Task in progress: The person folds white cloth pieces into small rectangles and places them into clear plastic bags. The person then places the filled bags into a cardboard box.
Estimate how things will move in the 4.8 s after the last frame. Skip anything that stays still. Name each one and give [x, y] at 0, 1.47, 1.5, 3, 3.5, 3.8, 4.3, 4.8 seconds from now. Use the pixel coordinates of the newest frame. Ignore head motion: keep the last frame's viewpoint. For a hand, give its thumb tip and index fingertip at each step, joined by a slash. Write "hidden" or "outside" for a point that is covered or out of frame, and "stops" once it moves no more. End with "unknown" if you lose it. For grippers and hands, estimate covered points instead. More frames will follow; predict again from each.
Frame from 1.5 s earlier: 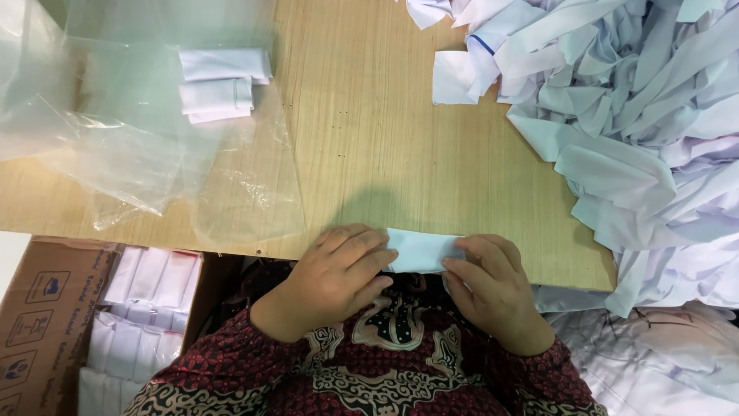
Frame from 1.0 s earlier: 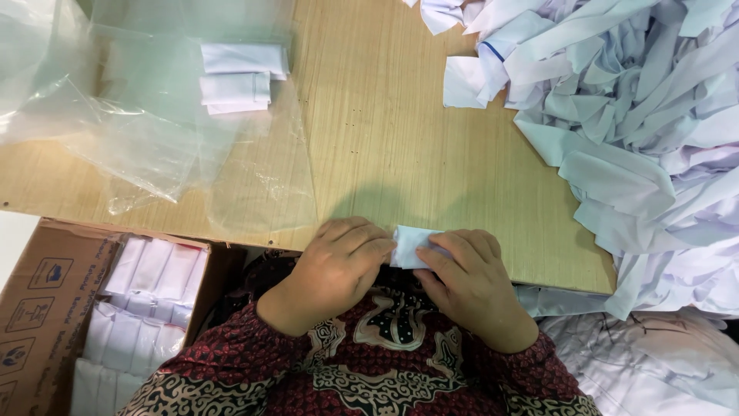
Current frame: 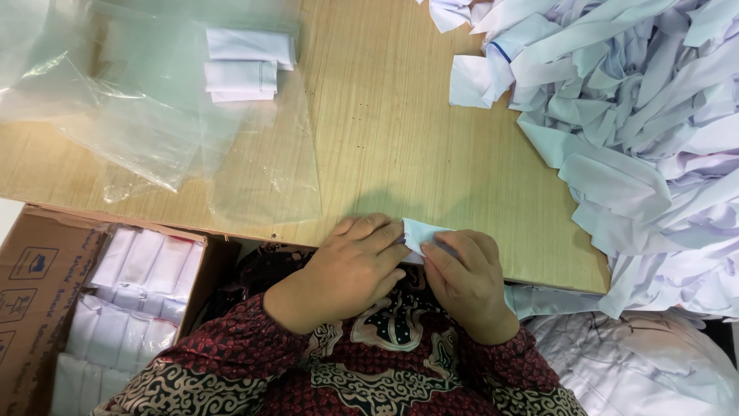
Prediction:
small folded white cloth: [427, 240] [439, 246] [439, 247] [431, 257] [436, 254] stops
clear plastic bag containing folded cloths: [260, 129] [260, 129] [260, 129] [260, 129] [279, 141] [314, 144] [316, 149] [322, 156]
left hand: [411, 268]/[409, 248] [406, 254]/[408, 252] [405, 255]/[408, 253] [397, 270]/[389, 256] [326, 248]/[315, 209] [346, 257]/[344, 221] [297, 239]/[297, 237] [310, 239]/[310, 240]
right hand: [424, 248]/[424, 243] [426, 277]/[432, 260] [426, 276]/[432, 260] [430, 267]/[425, 257] [435, 265]/[429, 256] [433, 263]/[428, 256] [433, 262]/[428, 256] [444, 260]/[436, 255]

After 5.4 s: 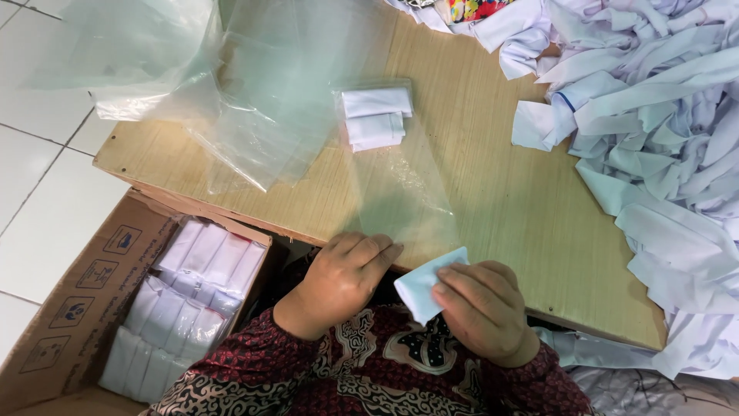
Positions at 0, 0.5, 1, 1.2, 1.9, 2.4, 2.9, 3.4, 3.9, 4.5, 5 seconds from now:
small folded white cloth: [433, 283] [407, 257] [418, 241] [411, 236] [403, 235] [395, 227] [402, 230] [395, 231] [403, 235] [407, 235] [394, 217]
clear plastic bag containing folded cloths: [393, 173] [390, 165] [390, 161] [388, 162] [386, 160] [384, 159] [384, 161] [383, 160] [390, 163] [393, 163] [387, 163]
left hand: [383, 253]/[397, 245] [380, 247]/[397, 236] [381, 247]/[396, 238] [384, 246]/[397, 244] [374, 244]/[390, 239] [375, 247]/[390, 242] [378, 250]/[393, 245] [387, 248]/[391, 246] [387, 249]/[389, 247] [367, 250]/[390, 243] [364, 252]/[387, 243]
right hand: [440, 284]/[437, 286] [407, 268]/[400, 263] [409, 252]/[408, 244] [406, 246]/[400, 242] [419, 246]/[417, 242] [420, 232]/[414, 233] [443, 224]/[443, 212] [414, 218]/[425, 205] [454, 222]/[439, 218] [383, 297]/[392, 260] [367, 294]/[381, 244]

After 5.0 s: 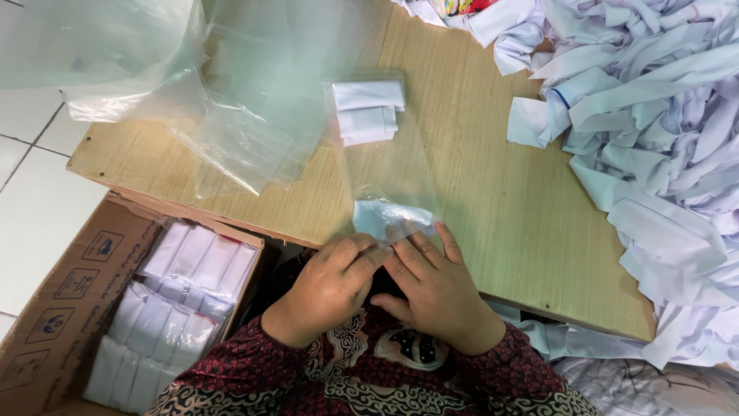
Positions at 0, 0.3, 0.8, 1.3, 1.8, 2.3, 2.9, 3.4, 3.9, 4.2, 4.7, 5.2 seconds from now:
small folded white cloth: [393, 220] [390, 220] [389, 209] [390, 192] [391, 196] [399, 204] [405, 207] [410, 214] [407, 219] [405, 231] [407, 232] [414, 236]
clear plastic bag containing folded cloths: [383, 164] [380, 163] [378, 163] [373, 163] [376, 163] [385, 172] [392, 176] [398, 185] [396, 185] [393, 188] stops
left hand: [363, 257]/[387, 247] [367, 256]/[387, 247] [363, 255]/[387, 247] [361, 256]/[390, 243] [369, 255]/[388, 250] [385, 249]/[396, 243] [393, 253]/[396, 251] [397, 273]/[396, 268] [371, 246]/[371, 223] [369, 224]/[366, 191] [396, 255]/[382, 215] [404, 309]/[400, 267]
right hand: [367, 299]/[380, 247] [382, 305]/[383, 250] [372, 300]/[388, 249] [379, 295]/[399, 235] [421, 226]/[429, 204] [443, 227]/[429, 218] [453, 238]/[442, 230] [377, 296]/[401, 265] [366, 288]/[386, 230] [379, 302]/[391, 253] [380, 312]/[403, 241] [396, 321]/[410, 281]

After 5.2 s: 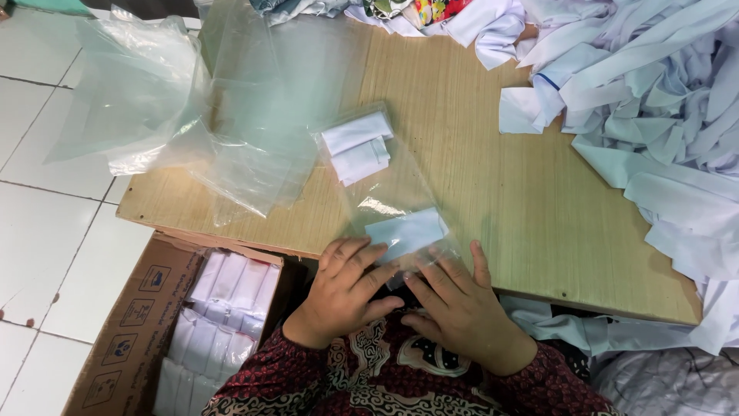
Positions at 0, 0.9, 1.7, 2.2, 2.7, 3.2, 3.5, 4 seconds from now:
small folded white cloth: [406, 233] [392, 217] [389, 221] [373, 200] [366, 185] [370, 186] [374, 198] [379, 211]
clear plastic bag containing folded cloths: [385, 195] [379, 189] [370, 186] [361, 181] [362, 180] [372, 187] [378, 205] [379, 201]
left hand: [404, 304]/[395, 265] [386, 278]/[385, 276] [401, 297]/[417, 283] [391, 295]/[410, 289] [393, 298]/[405, 297] [384, 303]/[390, 300] [358, 301]/[360, 285] [346, 224]/[328, 210]
right hand: [400, 318]/[409, 277] [388, 320]/[398, 268] [405, 256]/[385, 251] [391, 235]/[365, 229] [382, 226]/[353, 212] [398, 289]/[395, 247] [406, 269]/[398, 264] [425, 269]/[411, 259]

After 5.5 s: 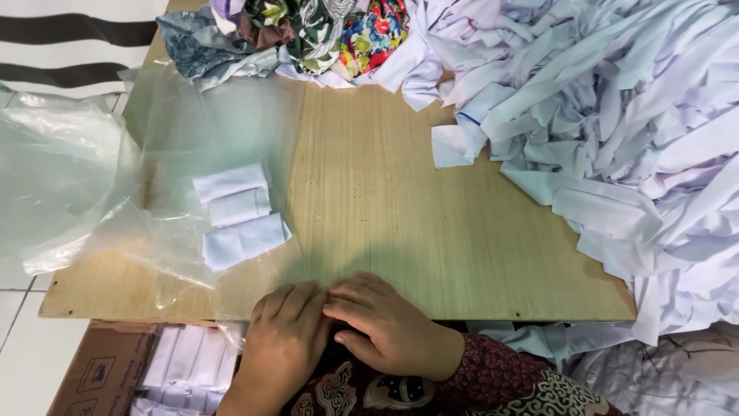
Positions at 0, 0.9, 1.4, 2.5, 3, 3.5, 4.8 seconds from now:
white cloth with blue edge: [476, 122] [476, 122] [477, 123] [454, 135] [451, 140] [465, 136] [465, 147]
plain white rectangular cloth: [451, 147] [451, 147] [451, 147] [451, 147] [451, 147] [451, 147] [403, 108]
left hand: [329, 314]/[324, 291] [474, 167]/[476, 166] [459, 169]/[465, 165] [426, 139]/[437, 121] [427, 129]/[431, 119] [423, 127]/[421, 106] [377, 116]/[390, 104]
right hand: [338, 334]/[323, 307] [472, 162]/[471, 155] [470, 155]/[471, 142] [479, 156]/[486, 135] [472, 162]/[470, 140] [501, 144]/[518, 147] [515, 138]/[525, 134]

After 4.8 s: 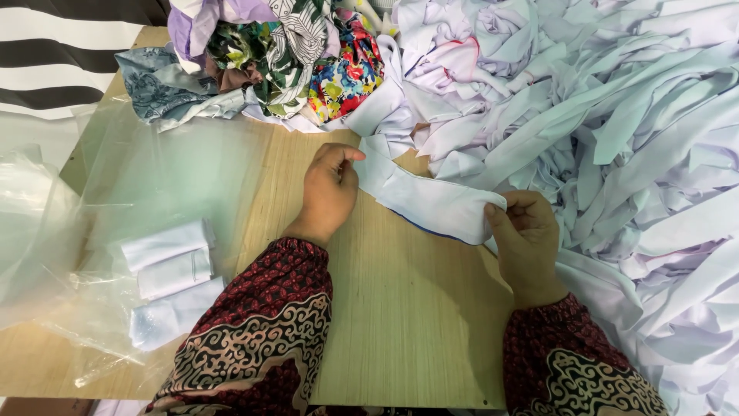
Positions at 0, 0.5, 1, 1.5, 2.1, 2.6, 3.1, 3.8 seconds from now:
white cloth with blue edge: [439, 208] [441, 210] [462, 235] [470, 335] [425, 268] [428, 260] [428, 261] [418, 276]
plain white rectangular cloth: [374, 162] [376, 157] [389, 189] [407, 272] [407, 272] [403, 256] [403, 267] [395, 278]
left hand: [347, 168]/[360, 157] [374, 188]/[385, 183] [425, 281]/[440, 230] [426, 349]/[414, 350] [390, 305]/[403, 267] [396, 215]/[402, 223] [420, 207]/[415, 210] [382, 227]/[389, 225]
right hand: [491, 204]/[502, 201] [492, 206]/[504, 190] [510, 233]/[500, 227] [515, 357]/[520, 313] [446, 254]/[459, 206] [418, 335]/[415, 312] [424, 320]/[421, 318] [425, 333]/[420, 322]

